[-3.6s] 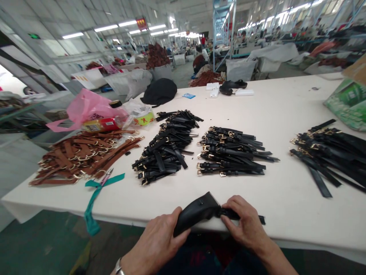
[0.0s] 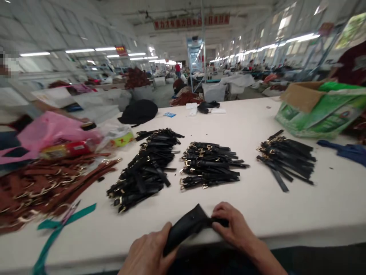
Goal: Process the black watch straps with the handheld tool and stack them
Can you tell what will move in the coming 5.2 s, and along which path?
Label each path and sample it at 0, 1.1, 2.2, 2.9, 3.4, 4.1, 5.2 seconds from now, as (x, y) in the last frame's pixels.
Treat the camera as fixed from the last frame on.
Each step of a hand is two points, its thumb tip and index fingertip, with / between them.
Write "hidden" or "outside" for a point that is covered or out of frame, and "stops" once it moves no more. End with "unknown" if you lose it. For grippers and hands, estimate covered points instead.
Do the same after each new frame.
black handheld electric trimmer: (186, 227) (177, 243) (178, 235) (178, 233) (182, 234) (182, 228) (200, 225)
left hand: (168, 251)/(169, 229) (160, 268)/(162, 254) (159, 258)/(165, 242) (164, 250)/(166, 236) (163, 253)/(167, 241) (168, 245)/(168, 239) (181, 243)/(184, 235)
right hand: (214, 225)/(209, 222) (215, 231)/(212, 229) (203, 216)/(204, 220) (210, 230)/(204, 224) (209, 229)/(204, 225) (210, 230)/(204, 223) (221, 228)/(213, 207)

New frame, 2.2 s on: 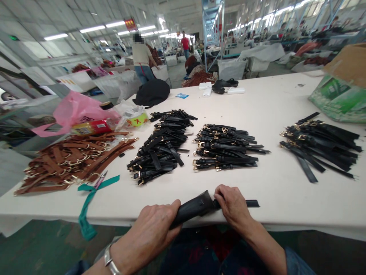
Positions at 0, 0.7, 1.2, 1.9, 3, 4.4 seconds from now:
black handheld electric trimmer: (193, 209) (193, 207) (196, 208) (196, 203) (214, 203) (210, 198)
left hand: (176, 225)/(180, 213) (179, 219)/(182, 208) (179, 221)/(182, 212) (183, 216)/(183, 210) (195, 216)/(198, 209) (197, 210)/(195, 204)
right hand: (216, 195)/(217, 199) (223, 209)/(218, 203) (223, 207)/(218, 203) (223, 208)/(218, 202) (234, 208)/(227, 188) (234, 208)/(228, 191)

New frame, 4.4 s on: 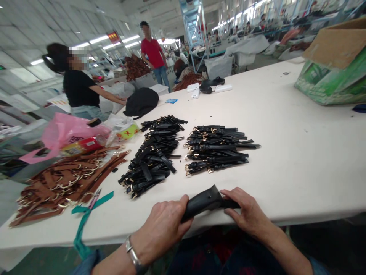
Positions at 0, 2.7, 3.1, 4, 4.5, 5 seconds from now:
black handheld electric trimmer: (202, 203) hidden (188, 213) (182, 214) (169, 208) (172, 212)
black strap with gold buckle: (232, 204) hidden (218, 213) (221, 198) (290, 144) (290, 144)
black strap with gold buckle: hidden hidden hidden hidden (216, 166) (204, 178)

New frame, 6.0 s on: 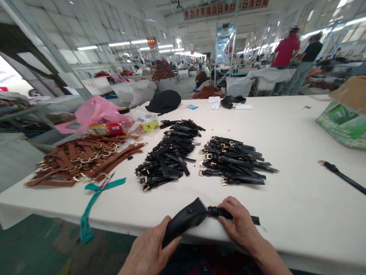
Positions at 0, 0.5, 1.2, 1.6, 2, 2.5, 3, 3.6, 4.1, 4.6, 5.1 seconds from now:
black handheld electric trimmer: (186, 218) (179, 208) (193, 221) (193, 220) (193, 221) (193, 220) (190, 218) (195, 216) (195, 213) (195, 213) (202, 208)
black strap with gold buckle: (230, 215) (223, 199) (236, 224) (237, 225) (234, 222) (238, 222) stops
left hand: (175, 237)/(170, 220) (171, 228)/(167, 223) (181, 238)/(180, 225) (181, 239)/(181, 218) (182, 241)/(181, 218) (179, 242)/(181, 218) (174, 235)/(180, 215) (180, 231)/(185, 214) (182, 226)/(184, 213) (181, 224)/(183, 213) (190, 219)/(188, 210)
right hand: (223, 217)/(218, 214) (217, 204)/(215, 200) (225, 223)/(221, 216) (229, 224)/(222, 217) (232, 226)/(228, 222) (225, 220)/(220, 218) (224, 217)/(224, 220) (222, 207)/(221, 211) (227, 218)/(225, 216) (227, 222)/(224, 209) (228, 225)/(225, 212)

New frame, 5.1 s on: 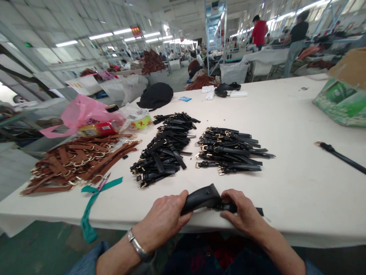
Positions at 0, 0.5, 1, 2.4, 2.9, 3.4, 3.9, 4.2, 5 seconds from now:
black handheld electric trimmer: (200, 199) (198, 202) (197, 211) (201, 203) (201, 203) (200, 203) (204, 200) (197, 199) (195, 202)
left hand: (188, 212)/(186, 203) (188, 215)/(186, 207) (183, 224)/(182, 216) (188, 214)/(188, 209) (188, 215)/(188, 208) (185, 213)/(186, 207) (188, 209)/(191, 201) (183, 207)/(187, 200) (182, 212)/(184, 205)
right hand: (227, 213)/(223, 201) (231, 212)/(226, 208) (232, 212)/(230, 208) (227, 208)/(222, 203) stops

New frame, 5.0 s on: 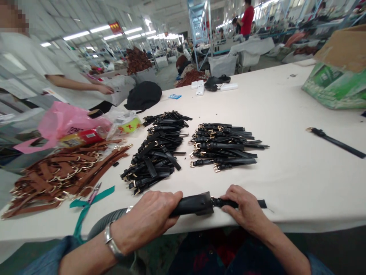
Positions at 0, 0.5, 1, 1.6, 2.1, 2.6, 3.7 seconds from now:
black handheld electric trimmer: (192, 205) (191, 207) (191, 199) (194, 211) (210, 207) (203, 211) (210, 205)
black strap with gold buckle: (237, 203) (238, 204) (240, 199) (240, 204) (245, 202) stops
left hand: (179, 216)/(181, 209) (176, 218)/(176, 213) (178, 213)/(177, 207) (181, 229)/(179, 217) (195, 224)/(195, 214) (188, 229)/(188, 213) (198, 221)/(195, 211)
right hand: (226, 207)/(222, 202) (232, 208)/(223, 201) (236, 202)/(232, 200) (235, 211)/(228, 211) (236, 209)/(234, 207) (237, 211)/(238, 210) (237, 211)/(234, 204)

